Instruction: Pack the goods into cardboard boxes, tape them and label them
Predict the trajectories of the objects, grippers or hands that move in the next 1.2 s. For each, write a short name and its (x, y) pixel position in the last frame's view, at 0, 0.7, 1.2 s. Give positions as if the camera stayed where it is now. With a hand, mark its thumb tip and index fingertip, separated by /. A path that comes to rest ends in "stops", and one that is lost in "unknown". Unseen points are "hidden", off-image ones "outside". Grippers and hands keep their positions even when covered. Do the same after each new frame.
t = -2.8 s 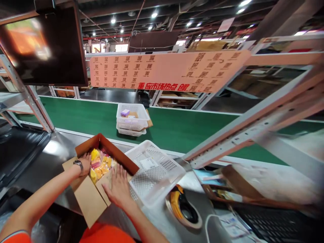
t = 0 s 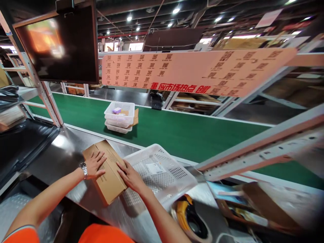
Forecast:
left hand: (105, 172)/(107, 157) (107, 166)/(104, 157) (115, 178)/(100, 156)
right hand: (119, 168)/(117, 162) (116, 170)/(114, 163) (181, 218)/(198, 217)

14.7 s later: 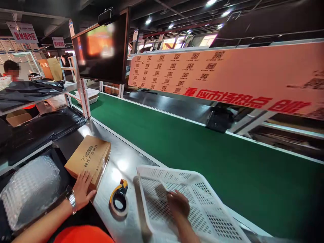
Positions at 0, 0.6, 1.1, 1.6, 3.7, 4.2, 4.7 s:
white shipping label: hidden (110, 179) (108, 203) outside outside (103, 237) (92, 150)
left hand: (93, 188)/(93, 175) (111, 195)/(113, 197) (103, 226)/(106, 224) outside outside (90, 224)/outside (77, 180)/(79, 191)

